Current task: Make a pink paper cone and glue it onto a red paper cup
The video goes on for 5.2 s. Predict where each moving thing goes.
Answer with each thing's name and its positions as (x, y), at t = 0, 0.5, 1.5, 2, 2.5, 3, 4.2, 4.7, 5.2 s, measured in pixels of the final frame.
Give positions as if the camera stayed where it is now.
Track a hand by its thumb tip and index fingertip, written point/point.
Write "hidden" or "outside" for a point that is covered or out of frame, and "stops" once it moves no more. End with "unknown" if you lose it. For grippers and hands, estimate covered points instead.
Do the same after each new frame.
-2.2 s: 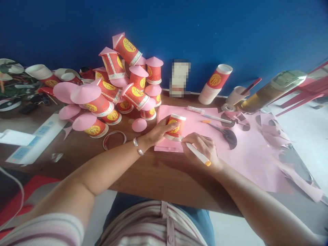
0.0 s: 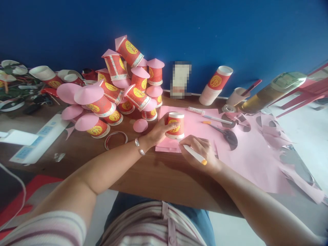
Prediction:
white glue pen with orange end: (194, 153) (198, 156) (199, 127) (202, 123) (200, 121) (202, 126) (198, 128) (201, 136) (196, 144)
left hand: (179, 123)/(178, 118) (178, 120)/(179, 118) (174, 120)/(179, 115) (177, 126)/(180, 115) (172, 120)/(180, 115) (171, 116)/(180, 118) (177, 125)/(182, 116) (186, 132)/(184, 120) (189, 137)/(184, 120)
right hand: (183, 144)/(182, 147) (184, 144)/(182, 146) (192, 128)/(194, 114) (195, 125)/(195, 113) (193, 125)/(193, 118) (197, 125)/(192, 121) (188, 135)/(186, 125) (195, 135)/(188, 129) (190, 141)/(186, 137)

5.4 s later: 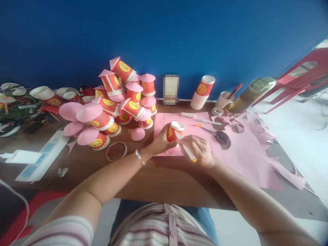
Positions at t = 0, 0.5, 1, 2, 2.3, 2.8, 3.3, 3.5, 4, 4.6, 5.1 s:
right hand: (182, 146)/(178, 143) (185, 144)/(180, 142) (186, 142)/(182, 141) (187, 141)/(182, 140) (186, 143)/(182, 143) (182, 147)/(177, 146) (182, 147)/(177, 144) (182, 146)/(177, 144) (180, 148)/(177, 147) (180, 147)/(177, 146) (184, 144)/(180, 145)

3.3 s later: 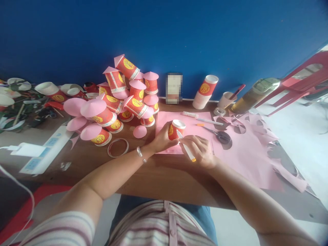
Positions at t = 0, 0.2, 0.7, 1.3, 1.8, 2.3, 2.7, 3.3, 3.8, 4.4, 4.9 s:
left hand: (183, 141)/(178, 126) (183, 140)/(178, 126) (183, 139)/(177, 125) (182, 137)/(176, 126) (181, 135)/(175, 126) (180, 134)/(176, 127) (180, 134)/(176, 127) (183, 137)/(176, 127) stops

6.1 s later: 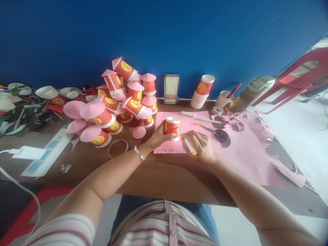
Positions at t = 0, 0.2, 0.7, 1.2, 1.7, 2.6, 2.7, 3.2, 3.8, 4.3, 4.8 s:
left hand: (178, 135)/(175, 126) (178, 134)/(176, 126) (175, 132)/(176, 126) (176, 132)/(178, 128) (172, 128)/(176, 126) (180, 138)/(176, 126) (181, 139)/(176, 127) (180, 138)/(177, 126) (175, 136)/(177, 127) stops
right hand: (187, 140)/(181, 138) (187, 140)/(181, 139) (186, 139)/(181, 136) (181, 143)/(177, 137) (181, 142)/(178, 136) (183, 144)/(178, 140) (183, 145)/(177, 140) (185, 142)/(179, 139) (188, 139)/(182, 136) (189, 141)/(181, 136) (185, 140)/(181, 139)

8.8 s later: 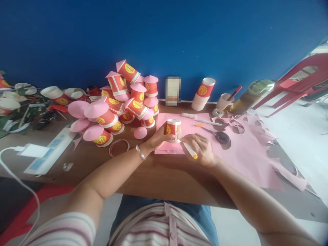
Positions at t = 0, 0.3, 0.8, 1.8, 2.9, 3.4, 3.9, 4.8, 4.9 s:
white glue pen with orange end: (188, 148) (190, 147) (189, 146) (187, 147) (190, 143) (193, 136) (187, 135) (190, 126) (192, 126)
left hand: (178, 137)/(177, 130) (178, 137)/(178, 129) (178, 138)/(177, 131) (180, 138)/(177, 128) (177, 135)/(176, 129) (174, 133)/(175, 123) (177, 135)/(179, 128) (175, 133)/(180, 126) unknown
right hand: (185, 144)/(179, 142) (186, 144)/(180, 140) (187, 143)/(179, 139) (184, 145)/(178, 141) (188, 140)/(181, 137) (190, 137)/(184, 130) (182, 139)/(179, 132) (175, 141)/(184, 124) (175, 140)/(186, 123)

